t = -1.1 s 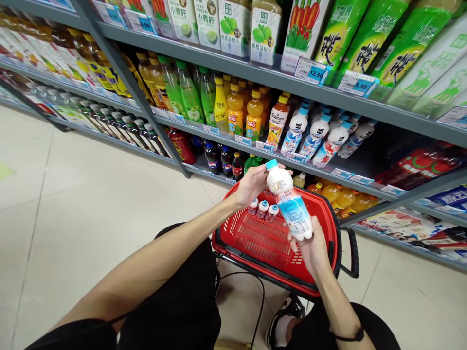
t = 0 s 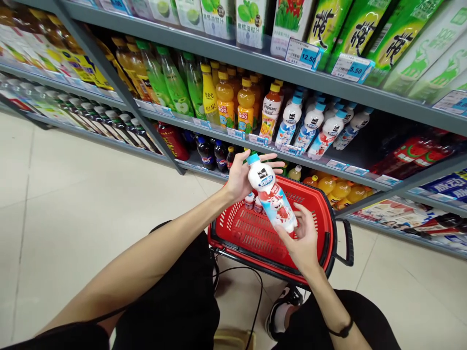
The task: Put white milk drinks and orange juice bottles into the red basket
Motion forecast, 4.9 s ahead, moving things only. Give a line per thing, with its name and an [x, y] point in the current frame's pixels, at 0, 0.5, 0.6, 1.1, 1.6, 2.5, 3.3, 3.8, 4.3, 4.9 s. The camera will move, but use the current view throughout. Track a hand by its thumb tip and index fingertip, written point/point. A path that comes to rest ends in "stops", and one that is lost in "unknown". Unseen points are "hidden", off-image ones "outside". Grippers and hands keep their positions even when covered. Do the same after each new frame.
white milk drink bottle with blue cap and strawberry label: [272, 195] [268, 204] [269, 203] [275, 205] [292, 213] [280, 209] stops
white milk drink bottle with blue cap and strawberry label: [326, 135] [326, 135] [326, 135] [326, 135] [326, 135] [326, 135] [326, 136] [333, 136] [300, 195] [278, 192]
left hand: [251, 148]/[278, 156] [252, 155]/[282, 164] [253, 157]/[283, 165] [266, 172]/[286, 179] [298, 211]/[284, 210] [286, 211]/[283, 205] [336, 131]/[335, 120] [348, 142]/[354, 117] [322, 174]/[309, 149] [274, 187]/[283, 150]
right hand: [278, 226]/[293, 205] [273, 223]/[288, 207] [275, 222]/[289, 206] [278, 221]/[293, 200] [304, 225]/[306, 212] [313, 226]/[313, 223] [310, 228]/[310, 226] [313, 225]/[312, 223] [320, 199]/[280, 208] [284, 215]/[285, 201]

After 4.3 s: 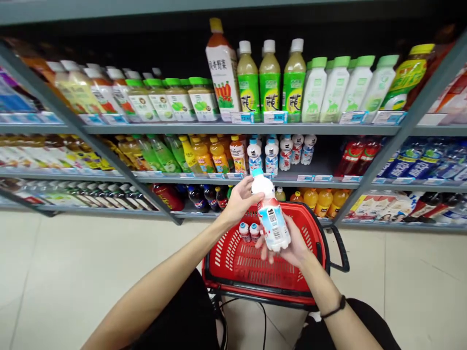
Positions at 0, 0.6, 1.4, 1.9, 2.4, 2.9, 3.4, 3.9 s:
white milk drink bottle with blue cap and strawberry label: [270, 213] [250, 216] [255, 224] [256, 225] [250, 219] [259, 223] [253, 217] [267, 214]
left hand: [265, 193]/[260, 176] [232, 213]/[239, 183] [230, 220]/[245, 189] [231, 221]/[247, 190] [224, 195]/[242, 189] [242, 195]/[248, 202] [229, 189]/[246, 191] [250, 197]/[256, 205]
right hand: [282, 212]/[254, 229] [254, 234]/[258, 222] [255, 239]/[268, 225] [256, 239]/[269, 225] [254, 233]/[266, 221] [271, 228]/[250, 241] [257, 236]/[274, 216] [282, 231]/[283, 207]

